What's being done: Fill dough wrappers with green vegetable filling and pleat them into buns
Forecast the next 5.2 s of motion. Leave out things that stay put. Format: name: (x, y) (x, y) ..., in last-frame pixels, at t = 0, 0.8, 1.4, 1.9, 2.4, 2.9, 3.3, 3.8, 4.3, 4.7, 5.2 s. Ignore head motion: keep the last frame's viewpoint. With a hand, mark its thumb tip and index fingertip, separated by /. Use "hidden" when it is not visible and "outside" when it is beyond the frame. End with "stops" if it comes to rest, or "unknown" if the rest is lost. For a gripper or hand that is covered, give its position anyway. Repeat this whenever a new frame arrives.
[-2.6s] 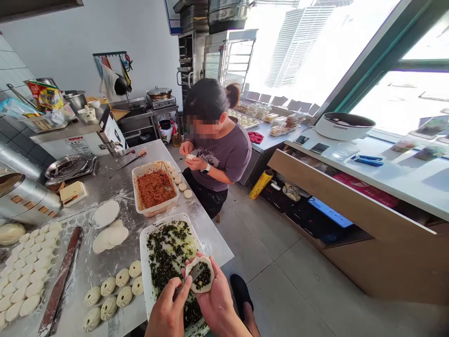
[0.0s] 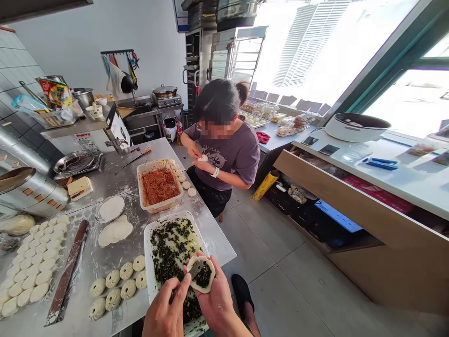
flat metal filling spatula: (193, 272) (186, 279) (189, 283) (199, 283) (207, 302) (197, 281) (206, 276) (198, 268) (198, 264) (202, 271) (201, 266)
dough wrapper with green filling (bun): (201, 273) (201, 276) (209, 279) (238, 294) (238, 304) (225, 284) (212, 274) (211, 275) (210, 273) stops
left hand: (179, 297)/(190, 277) (176, 285)/(183, 281) (164, 299)/(179, 281) (188, 289)/(195, 286) (200, 303)/(208, 304) (190, 285)/(198, 276) (187, 291)/(202, 276) (182, 287)/(194, 269) stops
right hand: (209, 254)/(200, 254) (210, 254)/(200, 253) (214, 257)/(206, 254) (238, 276)/(232, 275) (238, 285)/(234, 284) (230, 266)/(224, 265) (220, 256)/(213, 255) (218, 258)/(211, 256) (218, 256)/(210, 253) stops

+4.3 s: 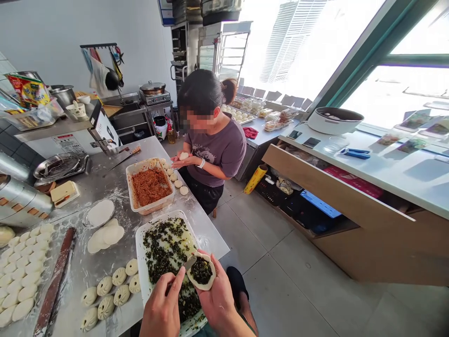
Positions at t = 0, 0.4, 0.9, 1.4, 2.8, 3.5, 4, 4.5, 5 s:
flat metal filling spatula: (189, 264) (194, 271) (192, 265) (192, 272) (170, 280) (176, 284) (184, 297) (178, 288) (181, 288)
dough wrapper with green filling (bun): (201, 271) (201, 271) (201, 270) (197, 270) (184, 286) (185, 288) (185, 289) (184, 288) (185, 283)
left hand: (173, 292)/(184, 272) (176, 293)/(187, 274) (175, 291)/(187, 271) (174, 290)/(189, 273) (175, 277)/(182, 271) (175, 278)/(183, 275) (175, 283)/(184, 274) (174, 276)/(180, 277) (174, 278)/(184, 266)
right hand: (209, 254)/(202, 251) (210, 254)/(201, 251) (211, 252)/(202, 250) (204, 250)/(197, 251) (183, 277)/(179, 273) (181, 279)/(178, 276) (178, 279)/(176, 285) (179, 285)/(175, 276) (179, 273)/(177, 275)

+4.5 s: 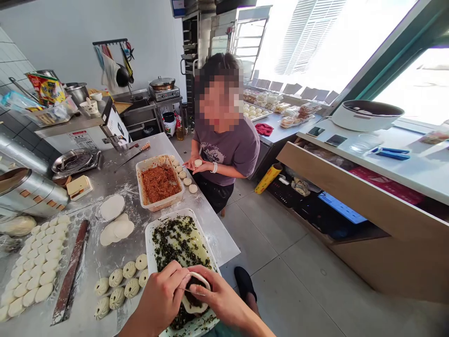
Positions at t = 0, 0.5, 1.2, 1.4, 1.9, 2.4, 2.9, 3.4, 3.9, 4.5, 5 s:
flat metal filling spatula: (189, 291) (193, 292) (193, 296) (193, 293) (200, 302) (200, 301) (201, 299) (203, 306) (200, 303) (200, 294) (199, 293)
dough wrapper with green filling (bun): (196, 292) (197, 287) (199, 293) (198, 289) (202, 293) (198, 293) (201, 287) (200, 291) (199, 288) (198, 281) (196, 279)
left hand: (185, 279)/(191, 279) (186, 280)/(195, 268) (188, 283)/(193, 284) (187, 281)/(196, 270) (186, 286)/(195, 280) (188, 288)/(196, 284) (188, 288)/(198, 272) (189, 292)/(198, 280) (187, 284)/(197, 277) stops
right hand: (191, 289)/(186, 278) (191, 276)/(189, 278) (193, 295)/(189, 283) (198, 282)/(189, 275) (193, 279)/(191, 283) (193, 303)/(189, 284) (196, 281)/(190, 284) (194, 289)/(192, 291) (199, 276)/(190, 277) (197, 274)/(188, 272) (192, 272)/(187, 275)

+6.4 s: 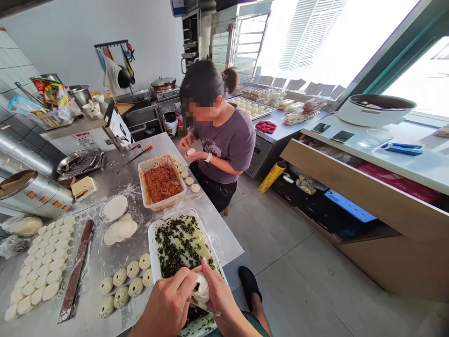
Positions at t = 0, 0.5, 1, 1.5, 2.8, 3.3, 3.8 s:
flat metal filling spatula: (203, 306) (201, 312) (200, 316) (200, 319) (185, 331) (115, 316) (132, 299)
dough wrapper with green filling (bun): (200, 287) (201, 291) (199, 289) (198, 289) (191, 295) (124, 312) (136, 303)
left hand: (189, 289)/(201, 273) (186, 291)/(198, 281) (184, 294)/(197, 283) (183, 297)/(196, 284) (176, 306)/(186, 296) (119, 315)/(122, 319) (132, 301)/(136, 306)
right hand: (205, 258)/(192, 279) (201, 260)/(191, 279) (200, 258)/(188, 279) (198, 257)/(187, 281) (186, 262)/(179, 286) (187, 270)/(184, 282) (187, 274)/(184, 285)

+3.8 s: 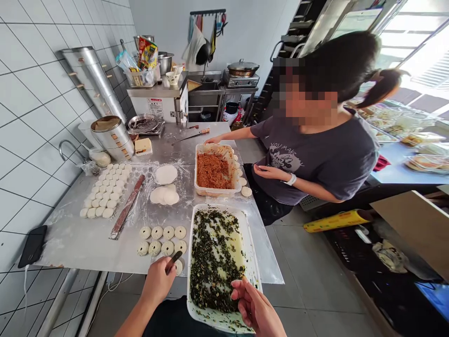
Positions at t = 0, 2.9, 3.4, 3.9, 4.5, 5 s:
flat metal filling spatula: (173, 261) (188, 199) (190, 224) (195, 281) (193, 288) (198, 301)
flat round dough wrapper: (169, 197) (173, 196) (185, 219) (210, 263) (209, 284) (218, 294)
left hand: (174, 264)/(175, 269) (183, 200)/(182, 194) unknown

